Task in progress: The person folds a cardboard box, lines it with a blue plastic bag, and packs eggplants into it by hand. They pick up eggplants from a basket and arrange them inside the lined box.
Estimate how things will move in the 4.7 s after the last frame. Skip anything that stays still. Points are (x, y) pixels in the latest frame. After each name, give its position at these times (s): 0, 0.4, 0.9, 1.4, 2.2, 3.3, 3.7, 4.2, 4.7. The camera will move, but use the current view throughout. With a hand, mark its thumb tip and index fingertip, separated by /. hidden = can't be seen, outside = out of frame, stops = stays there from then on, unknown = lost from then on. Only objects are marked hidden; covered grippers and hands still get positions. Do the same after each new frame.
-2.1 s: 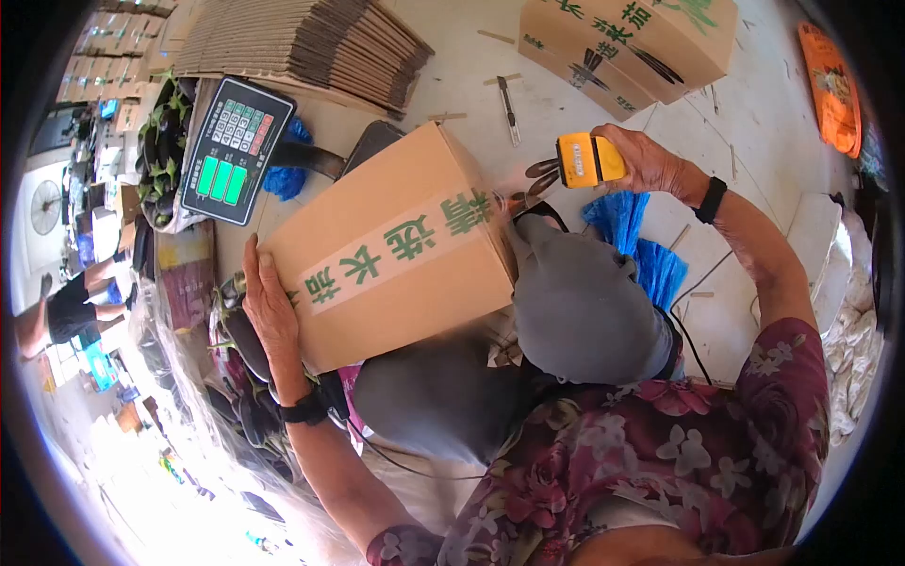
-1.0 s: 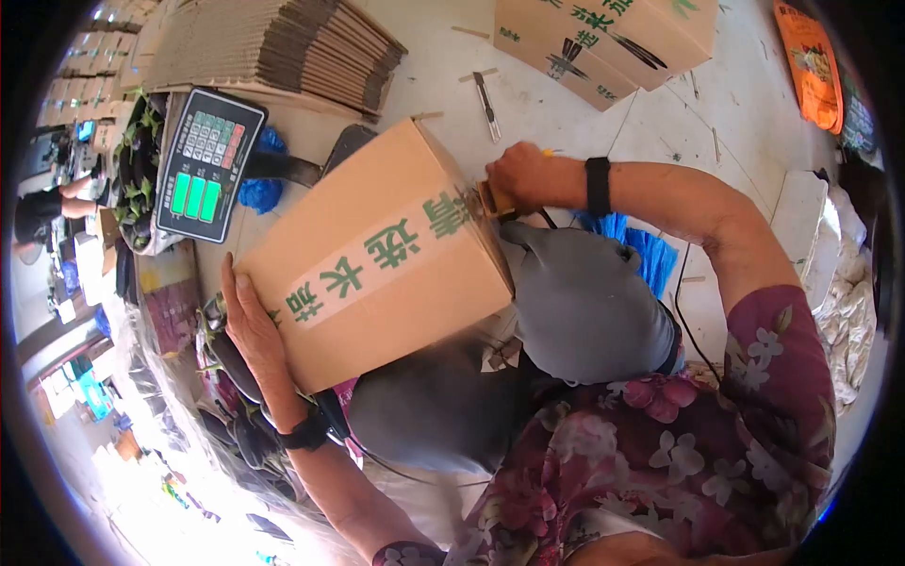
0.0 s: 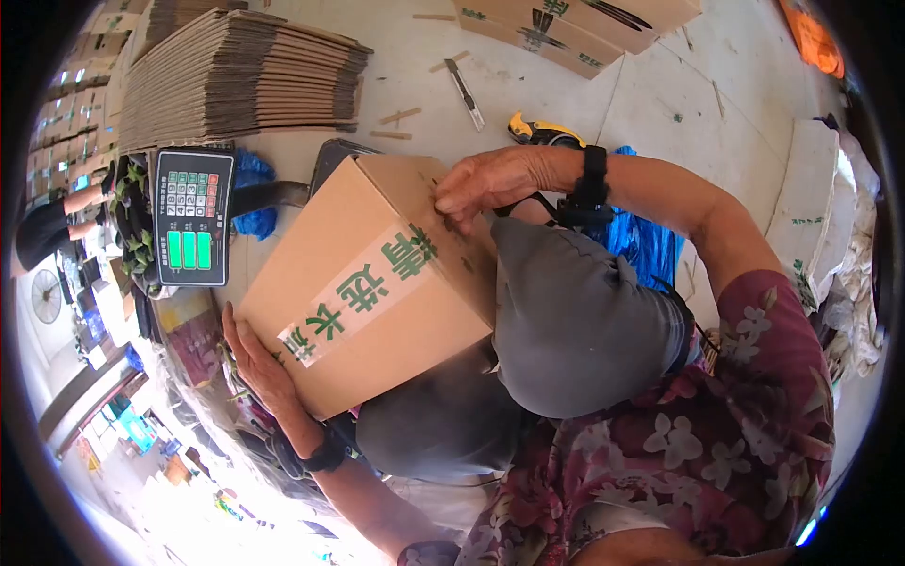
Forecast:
cardboard box with green lettering: (371, 283) (368, 279) (356, 286) (347, 294) (338, 292) (300, 413) (329, 372) (343, 336) (366, 296)
left hand: (238, 326)/(226, 306) (239, 325)/(226, 305) (240, 328)/(226, 310) (237, 332)/(223, 312) (237, 336)/(220, 319) (258, 401)/(267, 363) (298, 377)/(288, 344) (307, 385)/(295, 353) (329, 360)/(293, 348)
right hand: (441, 205)/(456, 227) (434, 181)/(448, 203) (443, 246)/(439, 229) unknown

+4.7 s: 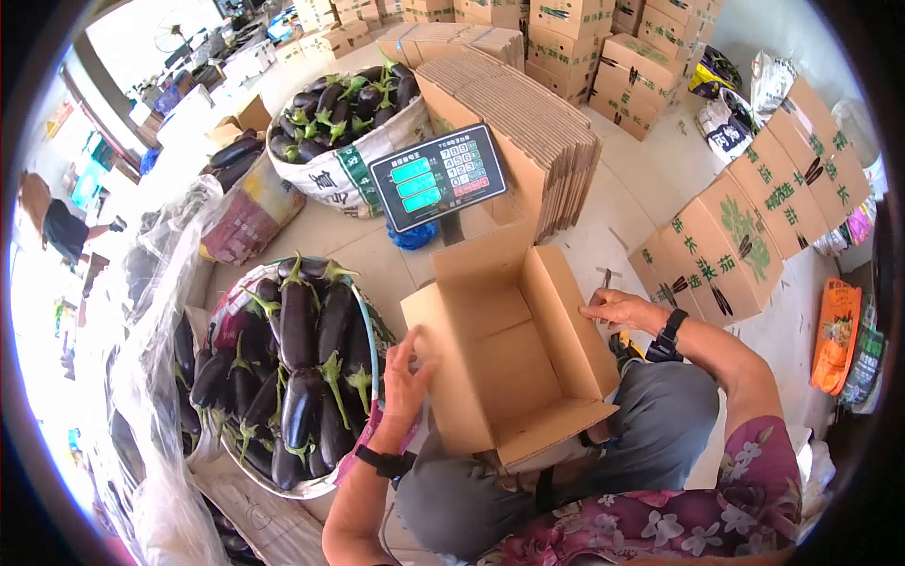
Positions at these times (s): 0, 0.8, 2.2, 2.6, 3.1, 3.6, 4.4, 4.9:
blue plastic bag: hidden hidden (635, 420) (642, 412) (663, 416) (668, 411) (759, 389) (697, 311)
left hand: (435, 360)/(412, 326) (475, 367)/(464, 338) (496, 392)/(470, 369) (476, 411)/(462, 381) (529, 446)/(534, 407) (623, 480)/(634, 442) (735, 425)/(736, 383) (700, 320)/(711, 267)
right hand: (582, 312)/(584, 313) (552, 333)/(550, 328) (628, 430)/(634, 437) (621, 425)/(629, 433) (659, 427)/(657, 434) (663, 407)/(664, 412) (779, 402)/(768, 396) (687, 395)/(689, 368)

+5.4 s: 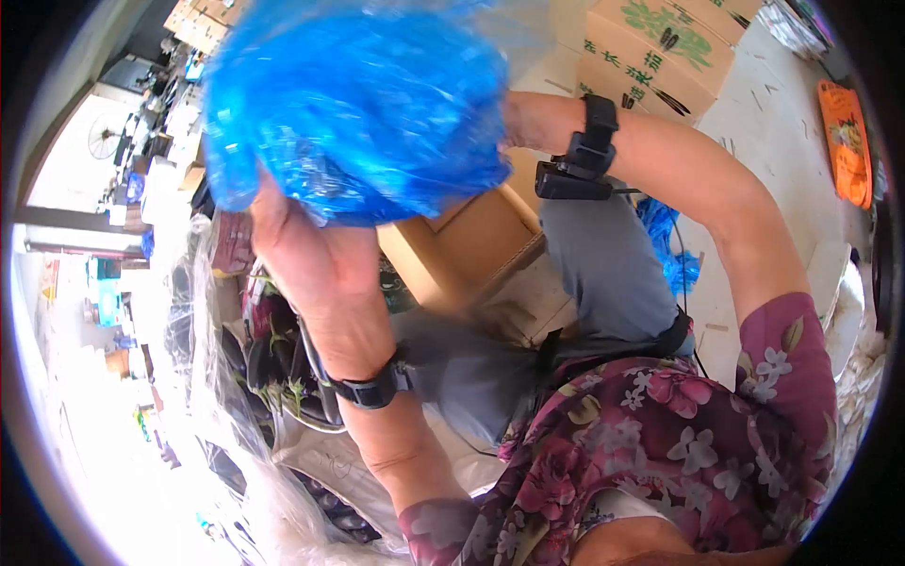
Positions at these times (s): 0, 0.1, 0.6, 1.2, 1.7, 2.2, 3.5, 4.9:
blue plastic bag: (361, 113) (394, 141) (412, 179) (535, 226) (515, 214) (519, 220) (530, 258) (460, 283)
left hand: (260, 172)/(274, 115) (280, 171)/(298, 126) (315, 176)/(326, 149) (555, 325)/(563, 303) (549, 299)/(530, 292) (466, 206)/(480, 195) (437, 246)/(442, 231) (274, 276)/(280, 267)
right hand: (466, 140)/(459, 120) (471, 143)/(460, 125) (455, 97)/(465, 110) (552, 182)/(532, 194) (543, 184)/(529, 196) (544, 242)/(528, 218) (612, 260)/(612, 266) (607, 52)/(582, 24)

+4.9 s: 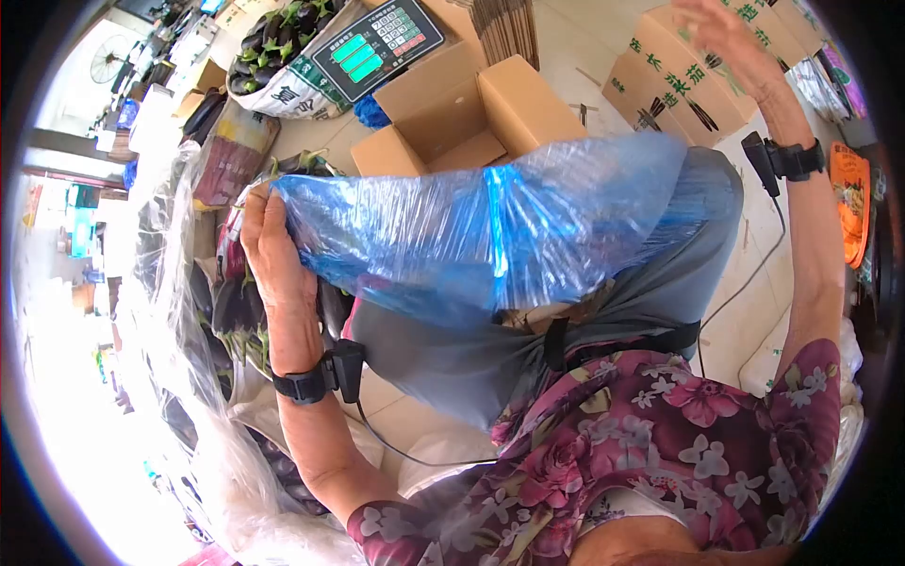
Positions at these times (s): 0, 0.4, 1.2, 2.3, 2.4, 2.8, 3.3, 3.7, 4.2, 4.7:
blue plastic bag: (488, 238) (468, 231) (487, 177) (485, 187) (486, 186) (489, 177) (472, 168) (474, 169) (483, 170) (481, 161)
left hand: (277, 191)/(286, 183) (277, 189)/(288, 179) (350, 209)/(345, 203) (379, 195)/(388, 190) (381, 207)/(389, 202) (396, 258)/(401, 245) (387, 267)/(389, 223) (430, 268)/(439, 250) (484, 295)/(473, 275) (495, 221)/(478, 225)
right hand: (687, 48)/(665, 18) (558, 189)/(530, 166) (563, 59)/(563, 63) (545, 71)/(547, 83) (566, 77)/(564, 87) (644, 135)/(645, 135) (605, 95)/(601, 85) (569, 219)/(540, 180) (537, 164)/(516, 137) (516, 155)/(487, 132)

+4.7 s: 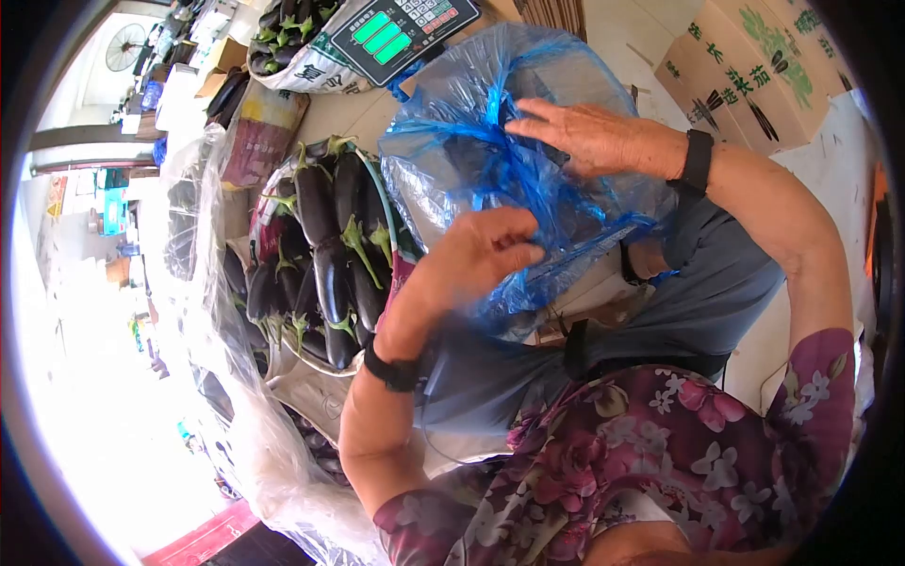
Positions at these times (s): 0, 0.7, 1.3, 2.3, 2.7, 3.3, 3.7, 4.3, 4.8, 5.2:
blue plastic bag: (523, 170) (522, 173) (519, 182) (500, 178) (506, 184) (518, 184) (514, 185) (510, 183) (503, 188) (505, 191)
left hand: (535, 249)/(516, 250) (491, 207)/(480, 195) (435, 168)/(421, 143) (406, 196)/(393, 187) (407, 182)/(391, 153) (479, 248)/(476, 234) (464, 239)/(466, 219) (446, 227)/(446, 209) (429, 219)/(428, 201) (416, 237)/(418, 227)
right hand: (562, 159)/(530, 133) (633, 184)/(624, 170) (468, 92)/(452, 71) (404, 56)/(397, 50) (494, 90)/(484, 74) (623, 95)/(617, 94) (572, 229)/(555, 215) (520, 258)/(517, 224) (530, 245)/(532, 228) (601, 267)/(607, 252)

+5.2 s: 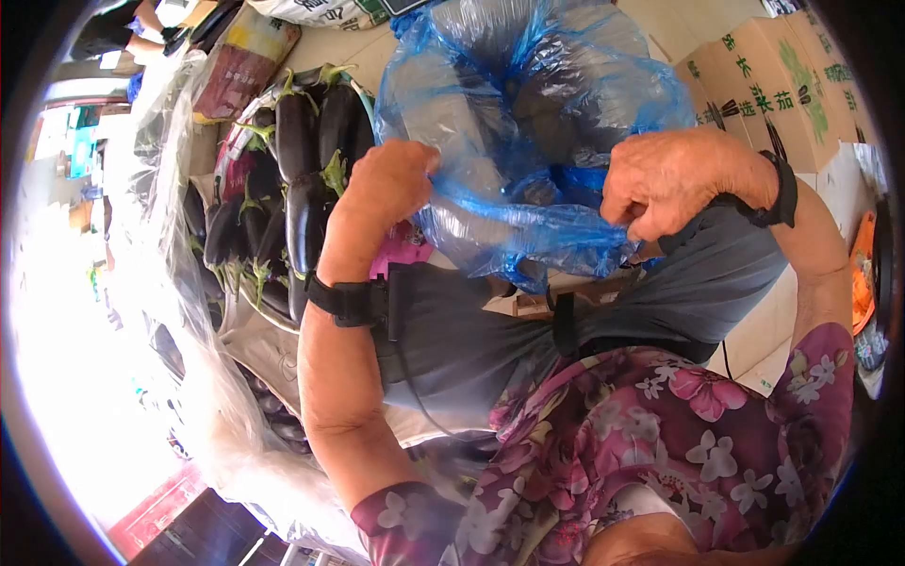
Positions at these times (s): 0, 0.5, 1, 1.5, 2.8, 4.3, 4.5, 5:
blue plastic bag: (534, 141) (537, 125) (542, 127) (545, 122) (547, 126) (546, 135) (543, 130) (544, 139)
left hand: (418, 179)/(420, 168) (440, 162)/(428, 150) (461, 162)/(454, 136) (482, 167)/(477, 141) (569, 269)/(584, 223) (569, 271)/(582, 247) stops
right hand: (640, 240)/(644, 226) (587, 116)/(590, 104) (623, 70)/(625, 61) (637, 85)/(632, 68) (774, 471)/(794, 503) (537, 172)/(526, 151) (535, 182)/(538, 166) (531, 126)/(527, 117)

